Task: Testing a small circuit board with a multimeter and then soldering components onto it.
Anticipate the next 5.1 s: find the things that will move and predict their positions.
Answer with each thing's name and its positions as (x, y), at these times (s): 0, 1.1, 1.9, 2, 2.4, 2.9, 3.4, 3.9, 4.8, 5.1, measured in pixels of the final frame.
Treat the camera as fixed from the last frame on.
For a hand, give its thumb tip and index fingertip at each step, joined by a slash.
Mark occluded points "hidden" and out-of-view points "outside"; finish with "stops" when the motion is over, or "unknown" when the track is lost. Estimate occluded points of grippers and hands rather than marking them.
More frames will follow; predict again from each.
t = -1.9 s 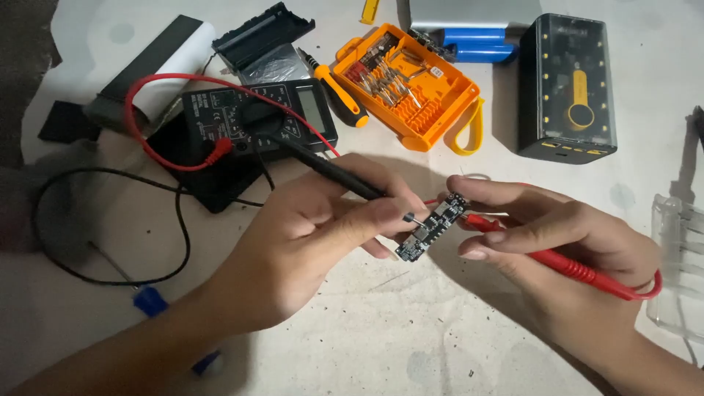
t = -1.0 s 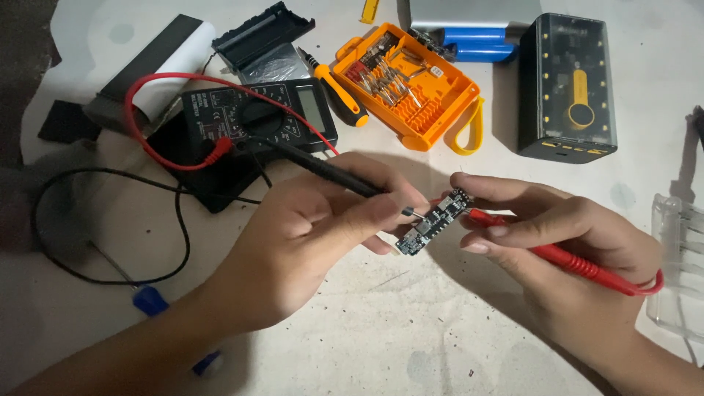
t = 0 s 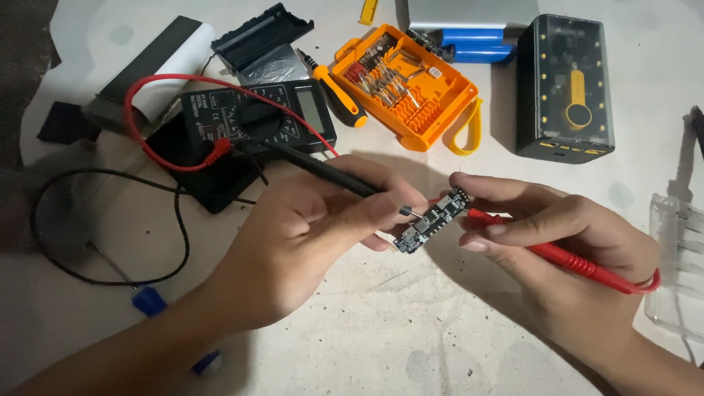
black multimeter probe: (338, 176) (340, 184) (337, 179) (339, 180) (341, 188) (345, 190) (343, 201) (347, 193) (344, 173) (347, 178)
left hand: (398, 201)/(423, 211) (399, 207)/(424, 210) (397, 204)/(423, 211) (398, 205)/(421, 212) (402, 214)/(425, 212) (405, 226)/(424, 215) (413, 244)/(420, 222) (415, 234)/(428, 218) (409, 211)/(417, 205) (414, 219)/(419, 209)
right hand: (477, 245)/(495, 246) (474, 244)/(492, 245) (468, 246)/(497, 226) (468, 245)/(492, 204) (468, 239)/(485, 180) (464, 234)/(473, 194) (466, 232)/(470, 200) (471, 224)/(474, 201) (464, 228)/(468, 203) (465, 224)/(469, 204)

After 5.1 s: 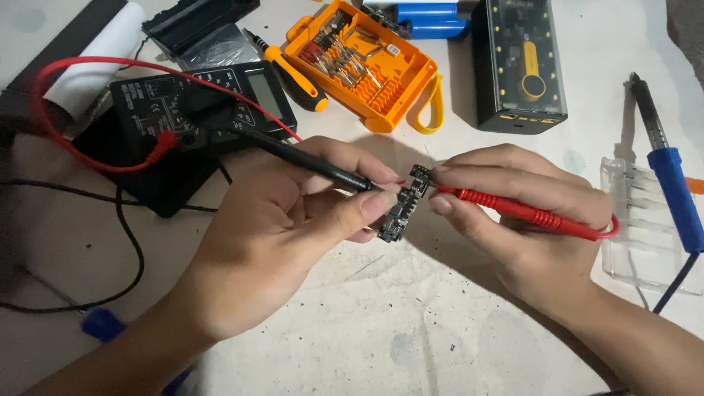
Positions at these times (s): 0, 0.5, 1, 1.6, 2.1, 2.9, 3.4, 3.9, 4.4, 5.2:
small circuit board: (404, 204) (409, 208) (412, 211) (406, 208) (392, 193) (399, 203) (401, 203) (411, 204) (409, 208) (419, 199)
black multimeter probe: (310, 162) (313, 167) (317, 169) (311, 170) (308, 164) (315, 172) (312, 183) (317, 209) (315, 207) (306, 191)
red multimeter probe: (515, 209) (524, 219) (530, 235) (523, 230) (517, 238) (496, 203) (494, 208) (503, 211) (502, 207) (507, 198)
left hand: (384, 199)/(388, 189) (389, 208)/(394, 196) (385, 211)/(391, 199) (382, 206)/(387, 198) (372, 195)/(377, 191) (381, 209)/(388, 202) (389, 217)/(396, 201) (396, 230)/(394, 201) (391, 229)/(389, 202) (389, 219)/(392, 196)
right hand: (436, 201)/(438, 180) (436, 204)/(440, 188) (452, 208)/(439, 197) (450, 211)/(435, 194) (437, 211)/(426, 200) (433, 217)/(451, 192) (428, 216)/(445, 203) (433, 218)/(456, 207) (435, 219)/(458, 205) (449, 208)/(469, 202)

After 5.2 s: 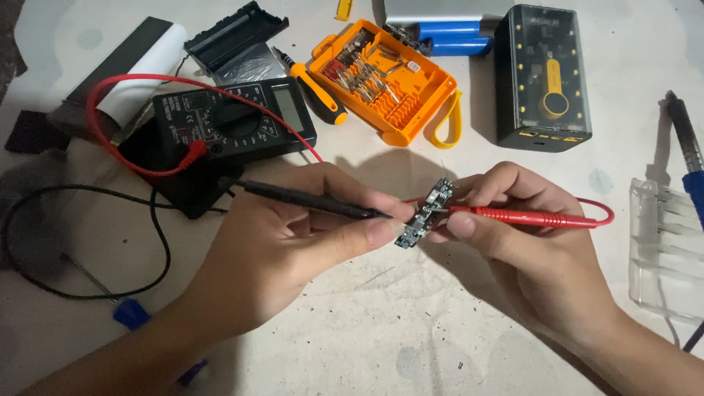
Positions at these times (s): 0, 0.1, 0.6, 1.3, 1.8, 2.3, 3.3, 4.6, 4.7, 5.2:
black multimeter probe: (315, 201) (317, 205) (323, 219) (324, 210) (328, 214) (324, 209) (327, 222) (324, 233) (328, 256) (328, 268)
left hand: (392, 232)/(396, 210) (393, 235)/(401, 213) (400, 249)/(404, 218) (401, 242)/(409, 216) (402, 247)/(407, 215) (400, 242)/(404, 213) (401, 251)/(401, 227) (405, 248)/(399, 225) (406, 255)/(397, 218) (406, 260)/(401, 225)

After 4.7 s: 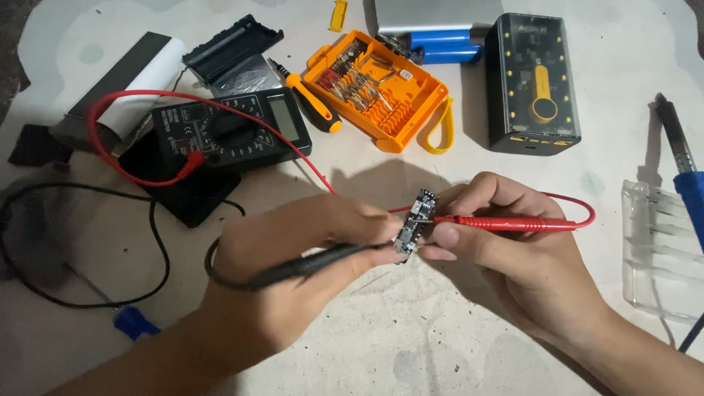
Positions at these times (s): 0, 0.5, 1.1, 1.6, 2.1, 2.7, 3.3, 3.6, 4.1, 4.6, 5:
small circuit board: (414, 225) (414, 225) (413, 226) (408, 230) (402, 234) (398, 234) (397, 235) (397, 231) stops
black multimeter probe: (319, 262) (319, 273) (321, 269) (327, 277) (324, 275) (317, 250) (316, 261) (314, 247) (304, 232) (299, 226) (297, 211)
red multimeter probe: (500, 223) (501, 224) (506, 242) (504, 255) (499, 256) (495, 250) (495, 250) (495, 245) stops
left hand: (395, 259)/(386, 224) (397, 265)/(389, 231) (395, 263)/(384, 219) (397, 261)/(391, 234) (384, 243)/(382, 240) (389, 252)/(373, 236) (384, 250)/(369, 241) (383, 245)/(368, 239) (377, 236)/(369, 228) stops
right hand: (439, 234)/(456, 233) (437, 237)/(458, 233) (432, 249)/(454, 240) (430, 254)/(448, 243) (424, 257)/(444, 247) (422, 252)/(443, 246) (425, 254)/(446, 247) (424, 253)/(447, 246) (427, 251)/(452, 242) stops

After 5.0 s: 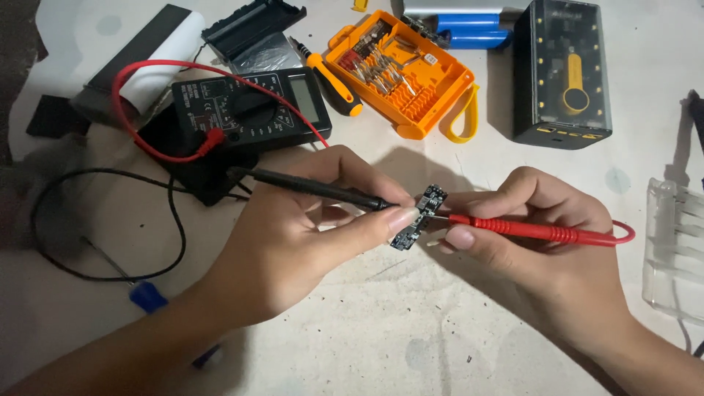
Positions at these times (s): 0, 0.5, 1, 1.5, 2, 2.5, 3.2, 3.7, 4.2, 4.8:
black multimeter probe: (326, 190) (319, 186) (321, 192) (325, 196) (325, 197) (312, 207) (302, 205) (319, 167) (328, 187) (328, 181)
left hand: (406, 215)/(402, 207) (403, 213)/(397, 197) (406, 216)/(396, 205) (411, 223)/(405, 206) (408, 221)/(405, 210) (398, 220)/(402, 223) (386, 200)/(371, 148) (396, 197)/(408, 186) (410, 222)/(410, 200) (403, 210)/(407, 189)
right hand: (458, 238)/(480, 232) (463, 234)/(490, 228) (467, 236)/(494, 230) (465, 236)/(496, 236) (463, 239)/(493, 236) (461, 241)/(488, 238) (465, 235)/(492, 226) (466, 236)/(495, 230) (471, 228)/(499, 225) (470, 227)/(495, 225)

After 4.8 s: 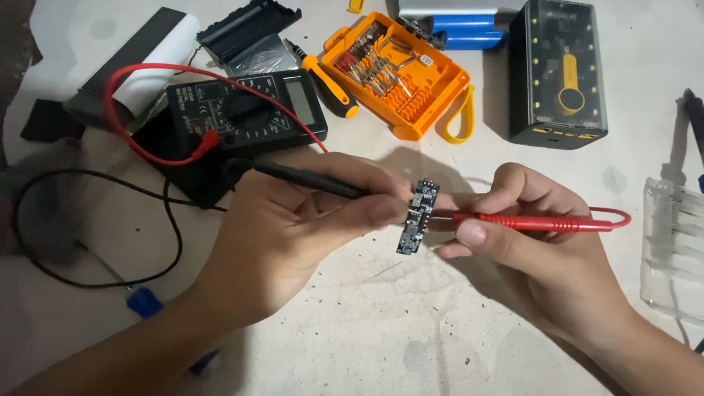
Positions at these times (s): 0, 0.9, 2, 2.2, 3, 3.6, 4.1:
small circuit board: (418, 217) (376, 223) (375, 234) (375, 234) (386, 205) (397, 241) (400, 241)
black multimeter probe: (321, 184) (342, 181) (328, 152) (328, 161) (348, 158) stops
red multimeter probe: (528, 223) (451, 174) (432, 184) stops
blue-handled soldering iron: (696, 121) (696, 121) outside outside (645, 142) (601, 176) (582, 203)
left hand: (396, 213)/(400, 192) (379, 197)/(391, 202) (358, 187)/(312, 164) (363, 182)/(301, 175) (397, 249)/(352, 217) (386, 250)/(386, 236) (383, 247)/(382, 245)
right hand: (465, 229)/(490, 227) (444, 223)/(443, 198) outside outside outside/(680, 123) outside/(666, 159) (610, 195)/(617, 194)

